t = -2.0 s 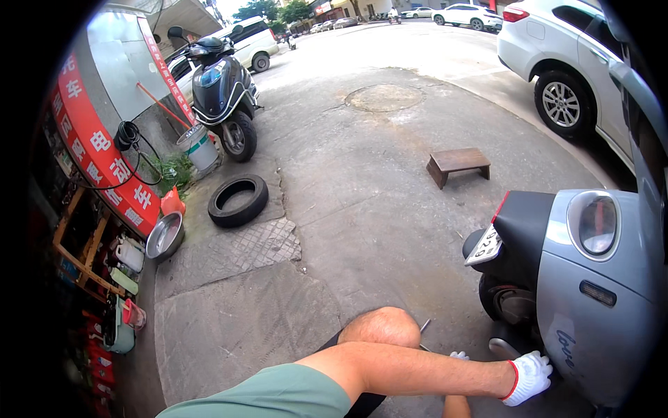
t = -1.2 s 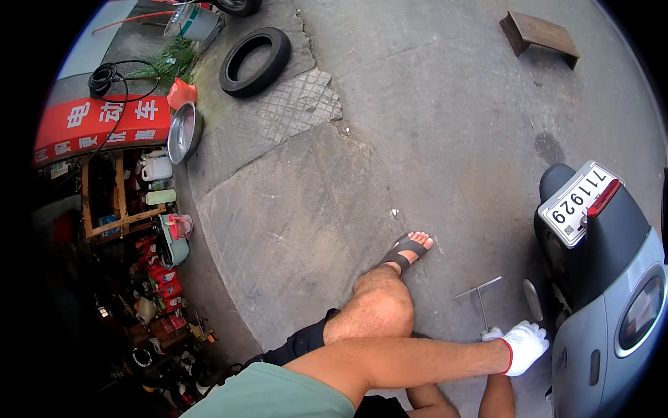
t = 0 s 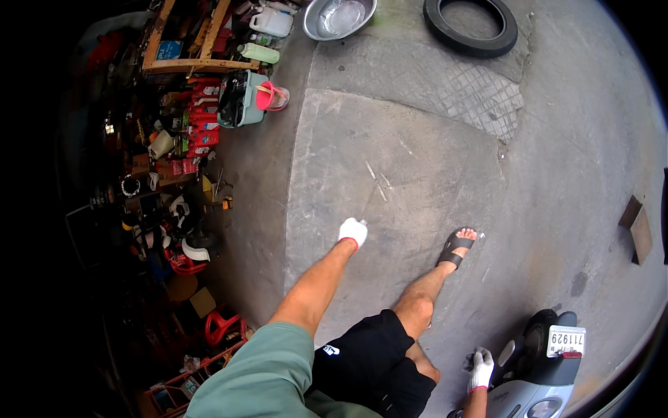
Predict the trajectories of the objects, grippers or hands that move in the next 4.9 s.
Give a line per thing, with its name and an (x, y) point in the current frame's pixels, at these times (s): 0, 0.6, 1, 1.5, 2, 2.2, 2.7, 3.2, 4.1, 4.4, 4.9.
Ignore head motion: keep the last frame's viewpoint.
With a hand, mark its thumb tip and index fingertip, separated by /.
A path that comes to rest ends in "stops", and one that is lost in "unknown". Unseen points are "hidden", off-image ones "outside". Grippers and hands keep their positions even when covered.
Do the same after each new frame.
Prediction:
metal T-handle socket wrench: (372, 195) (253, 131) (253, 131) hidden hidden hidden hidden hidden hidden hidden hidden
black rubber scooter tire: (470, 20) (470, 20) (470, 20) (470, 20) (500, 21) (553, 23) hidden hidden hidden hidden hidden
left hand: (365, 220)/(358, 226) (374, 248)/(366, 239) (464, 203)/(455, 198) (508, 86)/(495, 74) (528, 47)/(509, 34) (561, 24)/(546, 22) unknown
right hand: (479, 353)/(477, 348) (528, 345)/(523, 351) (560, 333)/(559, 329) (584, 303)/(579, 302) (594, 304)/(590, 300) (624, 282)/(623, 278) unknown

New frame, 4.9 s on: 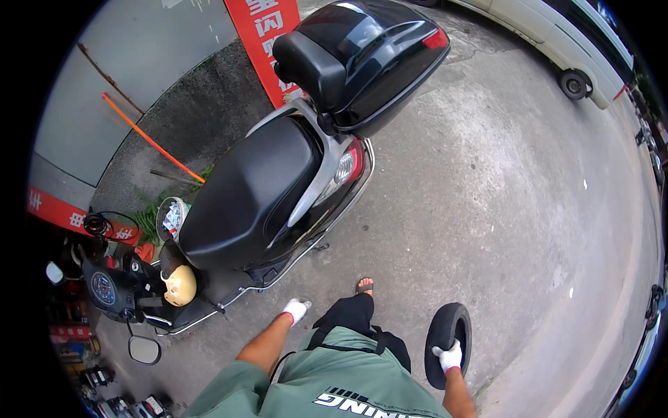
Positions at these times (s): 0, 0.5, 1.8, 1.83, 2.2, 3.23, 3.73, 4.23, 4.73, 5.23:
black rubber scooter tire: (448, 344) (506, 256) (348, 94) (340, 94) (266, 108) hidden hidden hidden hidden hidden
left hand: (309, 304)/(307, 305) (344, 217)/(341, 223) (462, 157)/(464, 160) (463, 153)/(466, 156) (472, 131)/(474, 132) (515, 207)/(515, 204) (504, 290)/(501, 286) (447, 380)/(448, 375) outside outside
right hand: (435, 350)/(453, 338) (499, 260)/(504, 257) (363, 97)/(355, 98) (357, 97)/(348, 98) (306, 112)/(298, 115) (431, 139)/(428, 137) (389, 267)/(385, 263) (352, 376)/(350, 373) (286, 380)/(289, 379) outside

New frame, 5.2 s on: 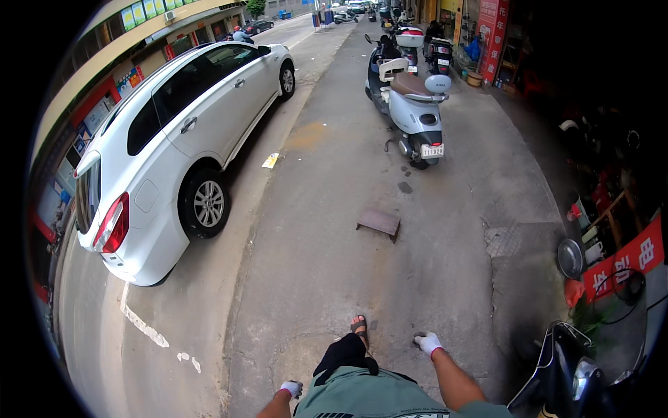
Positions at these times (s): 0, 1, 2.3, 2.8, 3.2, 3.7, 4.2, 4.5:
small brown wooden stool: (378, 224) (389, 228) (503, 229) (542, 187) (566, 153) (562, 148) (562, 150) hidden
left hand: (301, 380)/(302, 384) (327, 291)/(325, 298) (446, 159)/(443, 162) (490, 138)/(486, 140) (517, 112)/(515, 115) (535, 110)/(533, 113) (546, 111)/(545, 116) (542, 116)/(540, 122)
right hand: (414, 337)/(412, 335) (406, 223)/(408, 220) (520, 221)/(518, 227) (544, 186)/(544, 192) (569, 157)/(572, 162) (565, 152)/(567, 156) (569, 165)/(568, 168) (567, 142)/(567, 146)

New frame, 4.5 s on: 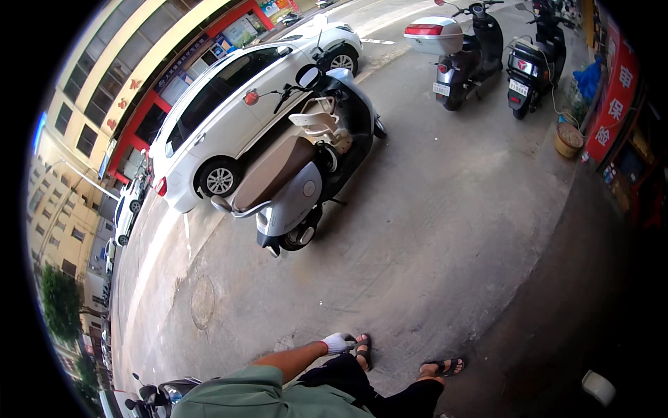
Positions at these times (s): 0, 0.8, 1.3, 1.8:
left hand: (356, 343)/(354, 342) (288, 355)/(293, 359) (278, 350)/(285, 352) (233, 306)/(238, 310)
right hand: (443, 413)/(442, 414) (365, 278)/(365, 279) (311, 261)/(316, 260) (255, 243)/(256, 244)

